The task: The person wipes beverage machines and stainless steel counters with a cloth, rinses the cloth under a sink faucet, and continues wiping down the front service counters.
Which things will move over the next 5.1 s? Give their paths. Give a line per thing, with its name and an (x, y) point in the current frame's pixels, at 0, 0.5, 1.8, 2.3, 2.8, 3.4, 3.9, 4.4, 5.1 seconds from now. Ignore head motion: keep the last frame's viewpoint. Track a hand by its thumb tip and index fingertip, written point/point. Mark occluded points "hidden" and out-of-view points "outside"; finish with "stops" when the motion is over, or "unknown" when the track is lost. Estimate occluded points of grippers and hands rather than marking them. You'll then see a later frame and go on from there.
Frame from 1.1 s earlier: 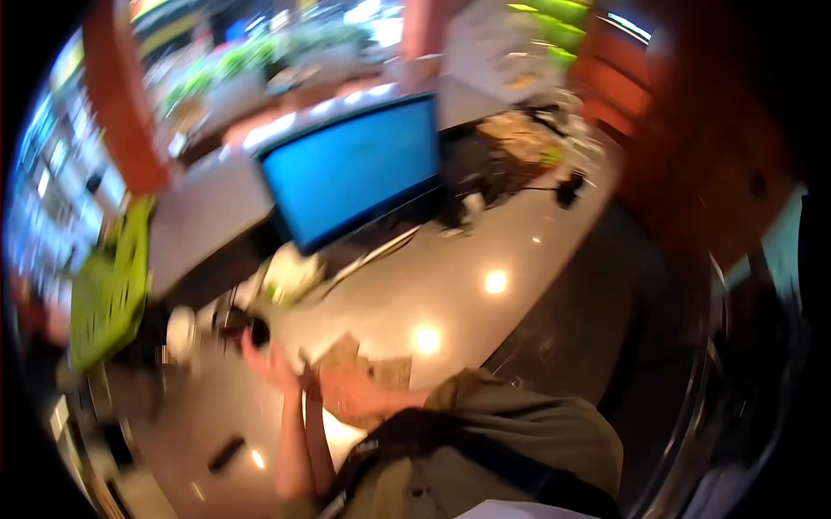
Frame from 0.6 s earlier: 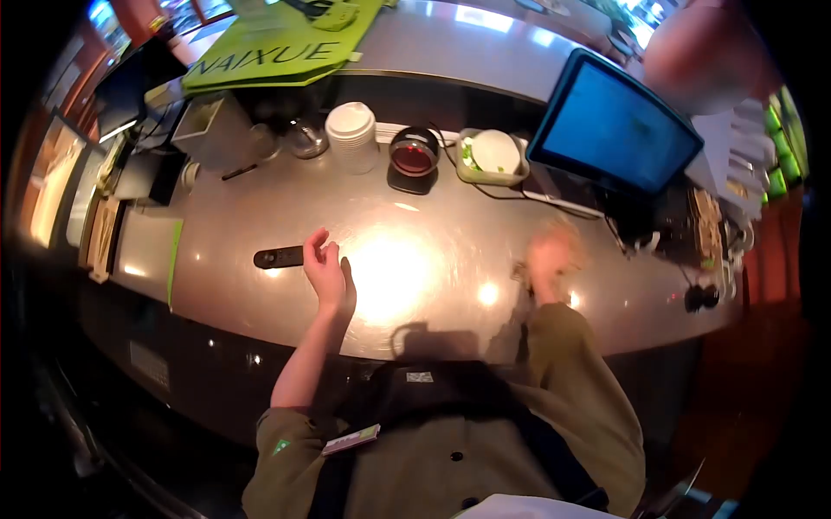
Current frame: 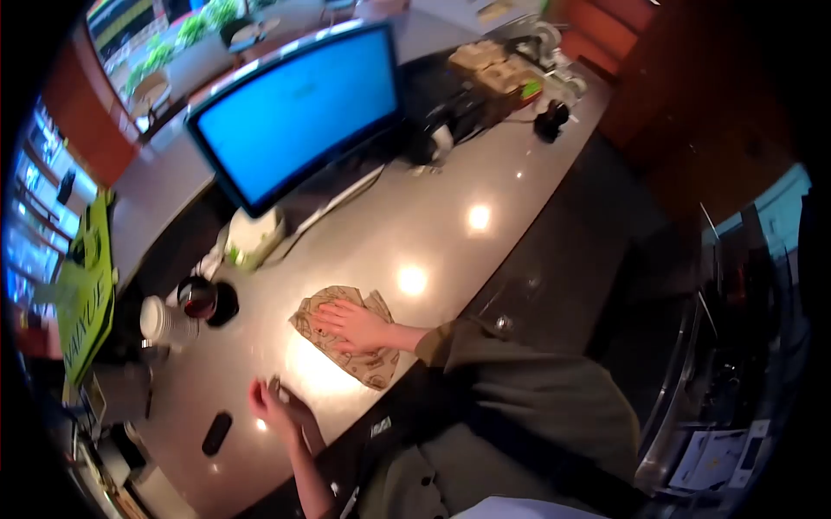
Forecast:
brown patterned cloth: (348, 335) (504, 217) (545, 134) (561, 129) (564, 132) (593, 111) (600, 93) (601, 81) (597, 105)
black corded barcode scanner: (551, 121) (551, 121) (514, 112) (489, 160) stops
left hand: (263, 385)/(259, 378) (425, 245)/(422, 240) (554, 98)/(534, 79) (518, 127)/(513, 131) (569, 106)/(565, 102) (570, 114)/(570, 113) (571, 105)/(563, 97) (587, 133)/(583, 118) (615, 255)/(610, 264)
right hand: (333, 348)/(315, 321) (494, 213)/(490, 191) (531, 131)/(527, 121) (557, 128)/(548, 117) (558, 125)/(548, 120) (591, 114)/(586, 106) (596, 89)/(593, 84) (598, 75)/(596, 70) (603, 103)/(605, 103)

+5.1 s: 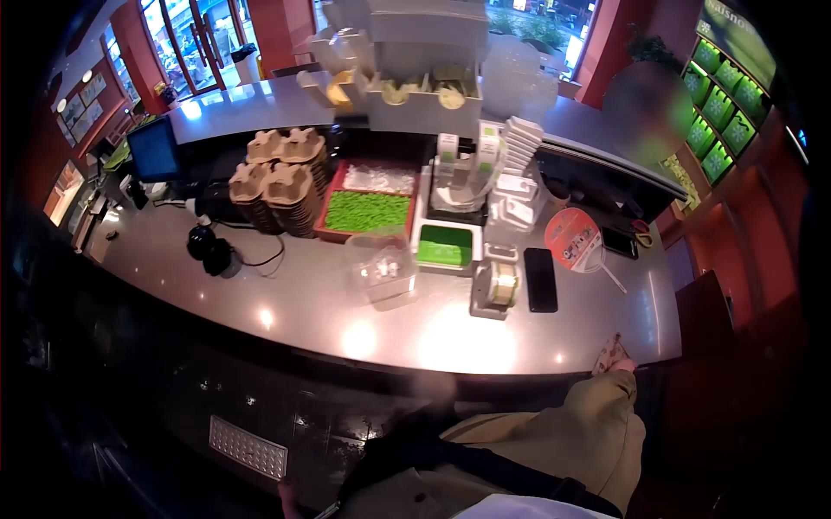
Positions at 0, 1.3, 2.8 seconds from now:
brown patterned cloth: (610, 354) (144, 279) (101, 238)
left hand: (296, 476)/(289, 473) (250, 478)/(253, 477) (131, 391)/(131, 393)
right hand: (621, 360)/(627, 363) (141, 294)/(139, 281) (99, 244)/(101, 238)

